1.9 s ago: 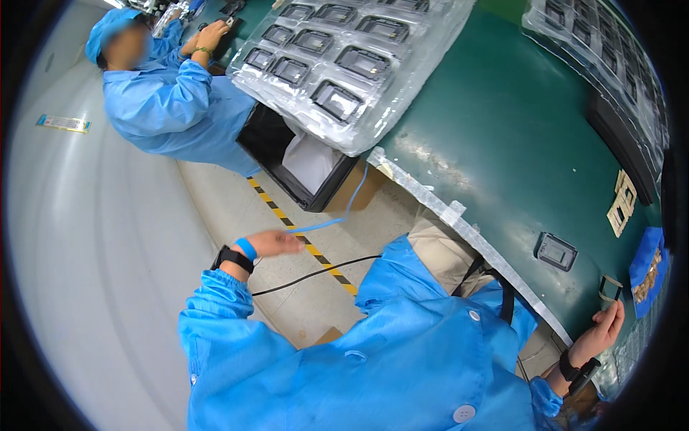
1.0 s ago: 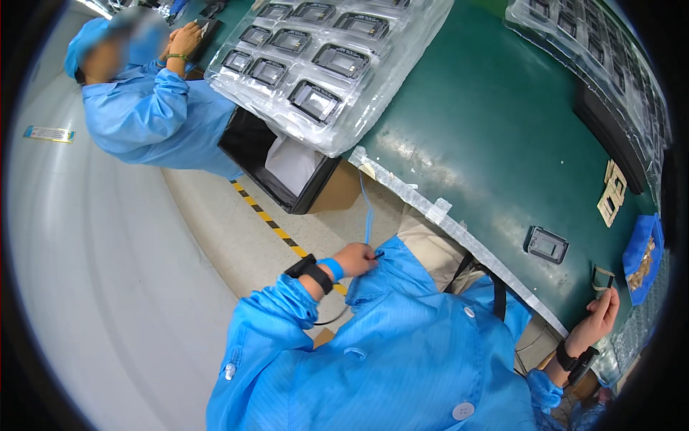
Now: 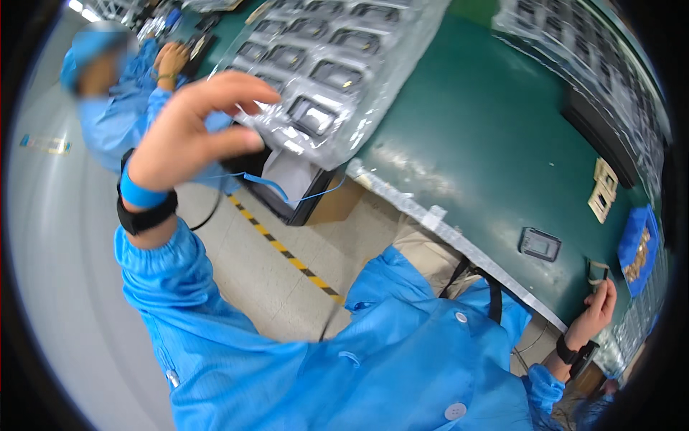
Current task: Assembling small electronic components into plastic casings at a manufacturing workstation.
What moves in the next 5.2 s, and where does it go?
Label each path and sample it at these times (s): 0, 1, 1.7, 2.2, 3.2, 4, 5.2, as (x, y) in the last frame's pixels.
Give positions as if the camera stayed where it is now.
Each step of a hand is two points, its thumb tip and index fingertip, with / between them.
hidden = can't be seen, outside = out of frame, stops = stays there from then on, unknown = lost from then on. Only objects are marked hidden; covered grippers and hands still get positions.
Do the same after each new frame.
black adhesive gasket frame: (598, 274) (554, 245) (565, 250) (531, 247) (526, 247) stops
left hand: (250, 138)/(261, 101) (541, 251)/(537, 254) (522, 256)/(531, 202) (501, 261)/(522, 216) (504, 263)/(508, 252) (503, 263)/(510, 249) (500, 262)/(517, 244)
right hand: (603, 286)/(604, 278) (538, 279)/(554, 272) (575, 258)/(574, 258) (544, 251)/(543, 251) stops

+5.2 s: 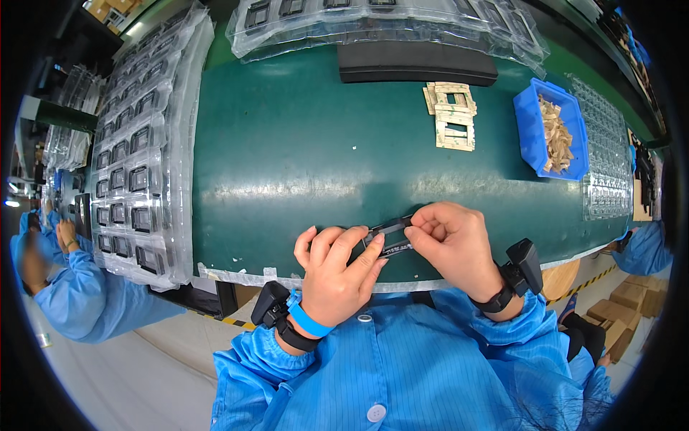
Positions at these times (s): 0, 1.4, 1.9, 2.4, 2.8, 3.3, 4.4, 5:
black plastic casing: (390, 237) (394, 237) (393, 239) (395, 238) (381, 244) (376, 247) (368, 246) (363, 246)
black adhesive gasket frame: (392, 234) (394, 237) (392, 238) (394, 238) (381, 243) (376, 246) hidden (363, 246)
left hand: (378, 263)/(380, 240) (375, 241)/(365, 212) (379, 217)/(380, 204) (384, 215)/(384, 206) (384, 268)/(382, 258) (369, 268)/(376, 261) (369, 268)/(379, 257) (355, 265)/(360, 260)

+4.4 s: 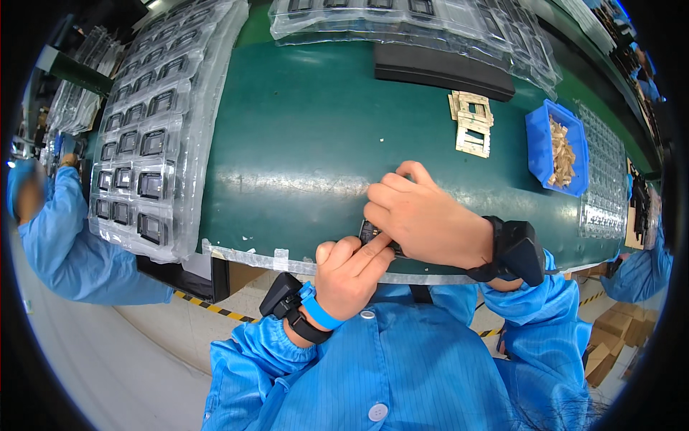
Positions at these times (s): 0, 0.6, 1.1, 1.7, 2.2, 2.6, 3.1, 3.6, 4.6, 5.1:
black plastic casing: (380, 237) (373, 238) (377, 234) (379, 238) (382, 237) (381, 231) (376, 235) (378, 245) (372, 251) (377, 239)
black adhesive gasket frame: hidden (373, 238) (377, 234) (379, 238) (382, 237) (381, 231) (373, 236) (376, 247) (370, 253) (377, 239)
tan backing paper strip: hidden hidden hidden hidden hidden hidden hidden hidden (374, 230) (532, 154)
left hand: (379, 260)/(390, 249) (364, 256)/(370, 252) (365, 258)/(345, 206) (376, 257)/(347, 200) (373, 254)/(346, 200) (368, 248)/(355, 240) (367, 258)/(352, 212) (378, 265)/(365, 241) (376, 269)/(364, 244) (364, 264)/(339, 214)
right hand: (386, 227)/(386, 221) (555, 151)/(559, 148) (516, 187)/(513, 176) (399, 245)/(376, 230) (422, 234)/(407, 222) (394, 243)/(408, 248) (392, 246)/(383, 227) (382, 230)/(392, 223) (390, 234)/(394, 230) (547, 156)/(551, 157)

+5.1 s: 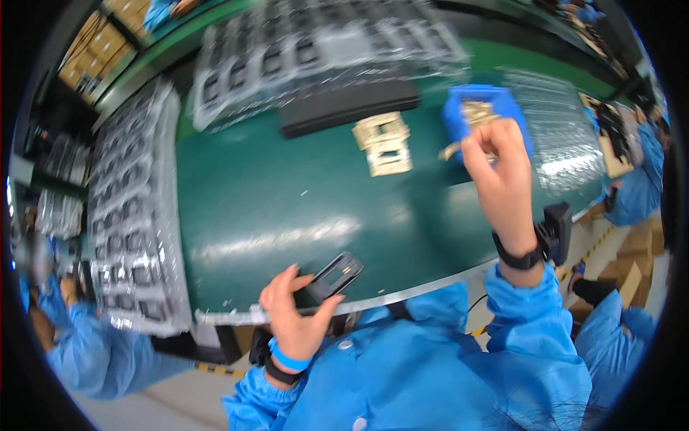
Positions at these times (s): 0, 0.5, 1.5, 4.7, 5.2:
left hand: (333, 300)/(291, 266) (324, 305)/(296, 261) (324, 275)/(321, 275) (330, 258)/(325, 251) (332, 260)/(327, 253)
right hand: (465, 147)/(471, 146) (463, 157)/(460, 146) (348, 271)/(351, 266) unknown

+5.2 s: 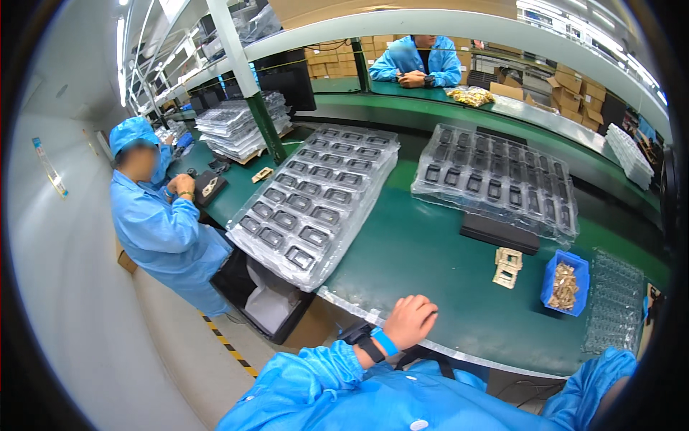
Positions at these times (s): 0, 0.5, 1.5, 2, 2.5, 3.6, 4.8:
black plastic casing: hidden (430, 313) (430, 313) (430, 313) hidden hidden (457, 310)
left hand: (434, 316)/(435, 310) (422, 310)/(422, 305) (420, 317)/(423, 311) (421, 321)/(423, 315) (428, 320)/(429, 315) (448, 318)/(446, 296) (442, 326)/(447, 299)

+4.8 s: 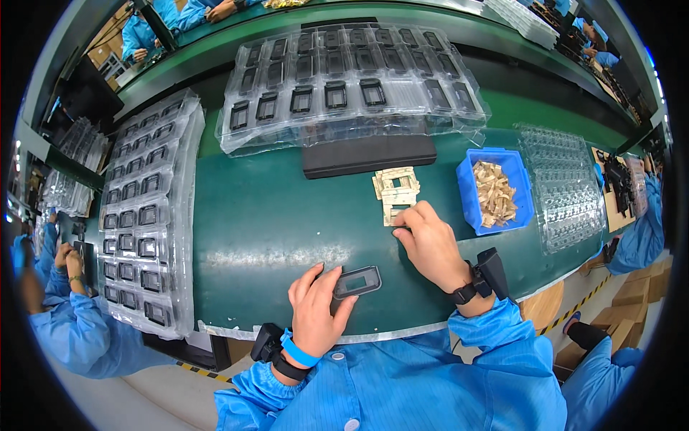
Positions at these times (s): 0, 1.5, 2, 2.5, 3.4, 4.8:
tan paper-backed adhesive frame: (399, 212) (363, 271) (356, 287) (359, 283) (369, 288) (369, 285)
left hand: (350, 299)/(338, 270) (347, 292)/(344, 284) (346, 308)/(346, 307) (349, 306)/(348, 304) (359, 312)/(360, 310) (357, 310)/(358, 306)
right hand: (398, 232)/(402, 226) (370, 289)/(370, 280) (366, 300)/(365, 290) (362, 306)/(363, 300) (370, 311)/(375, 306) (372, 309)/(372, 304)

